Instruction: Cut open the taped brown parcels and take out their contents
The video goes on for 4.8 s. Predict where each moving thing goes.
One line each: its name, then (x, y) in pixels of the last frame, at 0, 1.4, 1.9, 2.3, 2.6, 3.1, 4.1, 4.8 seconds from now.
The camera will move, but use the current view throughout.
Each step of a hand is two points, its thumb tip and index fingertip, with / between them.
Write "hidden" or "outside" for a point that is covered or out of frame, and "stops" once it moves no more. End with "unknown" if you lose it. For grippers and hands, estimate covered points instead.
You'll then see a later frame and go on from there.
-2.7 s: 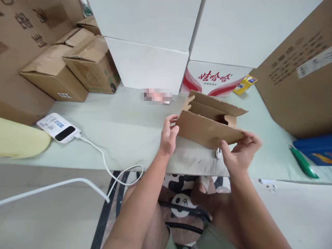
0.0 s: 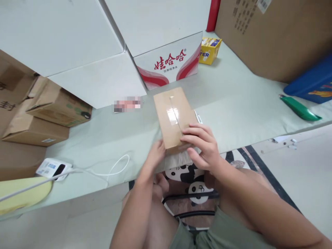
small taped brown cardboard box: (175, 119) (184, 124) (180, 122) (183, 124) (182, 124) (180, 124) stops
white utility knife: (199, 118) (234, 108) (196, 120) (209, 114) (201, 112) (190, 112) (187, 114) (189, 118)
left hand: (173, 139)/(171, 140) (190, 157)/(190, 148) (192, 157)/(192, 148) (193, 158)/(192, 147) (194, 159)/(193, 148) (194, 159)/(193, 148) (193, 158)/(192, 147) (191, 158)/(192, 146)
right hand: (187, 149)/(177, 141) (227, 97)/(219, 104) (180, 120)/(182, 114) (191, 107)/(186, 112) (191, 107)/(183, 104) (183, 115)/(182, 109) (185, 119)/(181, 111) (188, 122)/(183, 116)

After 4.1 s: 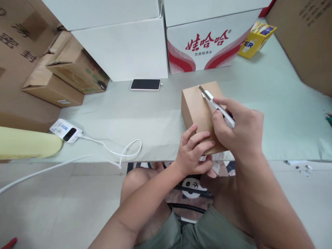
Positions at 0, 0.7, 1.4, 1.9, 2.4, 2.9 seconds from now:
white utility knife: (217, 107) (220, 111) (223, 114) (224, 115) (222, 115) (236, 133)
right hand: (216, 112)/(211, 102) (219, 116)/(213, 108) (222, 119)/(216, 112) (222, 119)/(216, 112) (220, 122)/(216, 115) (234, 137)/(227, 133)

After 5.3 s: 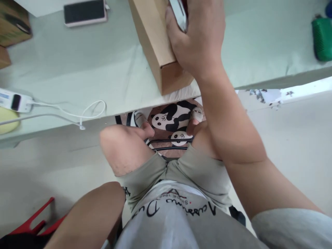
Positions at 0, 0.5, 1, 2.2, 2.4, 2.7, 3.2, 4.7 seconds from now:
small taped brown cardboard box: (163, 42) (163, 42) (163, 42) (165, 49) (166, 48) (166, 49) (165, 45) (157, 43)
white utility knife: (178, 12) (181, 15) outside outside outside outside (168, 0) (189, 22)
right hand: (170, 6)/outside (171, 7)/outside (167, 6)/outside outside outside outside outside/(151, 8) (178, 28)/(181, 17)

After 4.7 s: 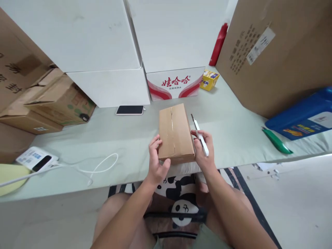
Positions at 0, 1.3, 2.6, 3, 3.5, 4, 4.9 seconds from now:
white utility knife: (201, 137) (226, 158) (210, 167) (214, 165) (221, 163) (226, 163) (222, 153)
left hand: (168, 158)/(162, 142) (176, 152)/(177, 146) (181, 153)/(176, 144) (179, 152)/(176, 145) (177, 152)/(176, 145) (177, 152)/(175, 145) (172, 149)/(164, 140)
right hand: (195, 139)/(196, 133) (222, 153)/(218, 154) (197, 162)/(196, 162) (201, 160)/(199, 160) (207, 158)/(205, 159) (210, 159)/(209, 158) (210, 145)/(212, 139)

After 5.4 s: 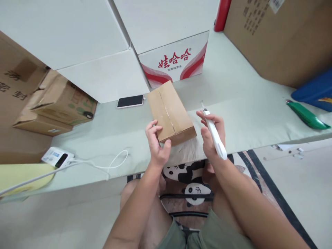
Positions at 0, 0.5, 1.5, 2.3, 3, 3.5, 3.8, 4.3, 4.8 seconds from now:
small taped brown cardboard box: (171, 114) (175, 112) (177, 111) (174, 113) stops
left hand: (169, 140)/(161, 129) (173, 138)/(165, 129) (172, 134)/(163, 128) (166, 134)/(168, 127) (166, 135)/(169, 126) (166, 134)/(168, 125) (166, 133)/(167, 125) (165, 133)/(167, 124) (162, 133)/(166, 125)

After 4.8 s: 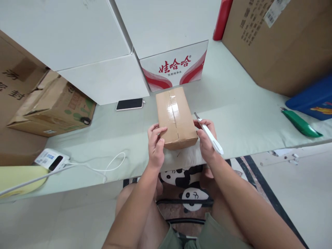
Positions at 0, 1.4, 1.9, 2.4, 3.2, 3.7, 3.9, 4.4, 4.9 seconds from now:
small taped brown cardboard box: (176, 118) (192, 130) (196, 137) (205, 140) (202, 154) (205, 159) (200, 161) (202, 148) (206, 152)
white utility knife: (210, 136) (234, 124) (241, 150) (276, 137) (275, 143) (227, 159) (235, 155) (282, 144) (283, 144)
left hand: (162, 138)/(166, 129) (158, 140)/(165, 138) (180, 170)/(173, 147) (205, 163)/(199, 136) (195, 172)/(196, 143) (191, 166)/(195, 144) (187, 160)/(187, 140) (185, 150)/(179, 144) (184, 154)/(182, 145)
right hand: (198, 130)/(199, 124) (218, 117)/(227, 110) (209, 154)/(231, 141) (259, 120)/(266, 119) (235, 130)/(240, 139) (208, 142)/(204, 139) (214, 142)/(213, 136) (242, 130)/(253, 139) (250, 143)/(254, 145)

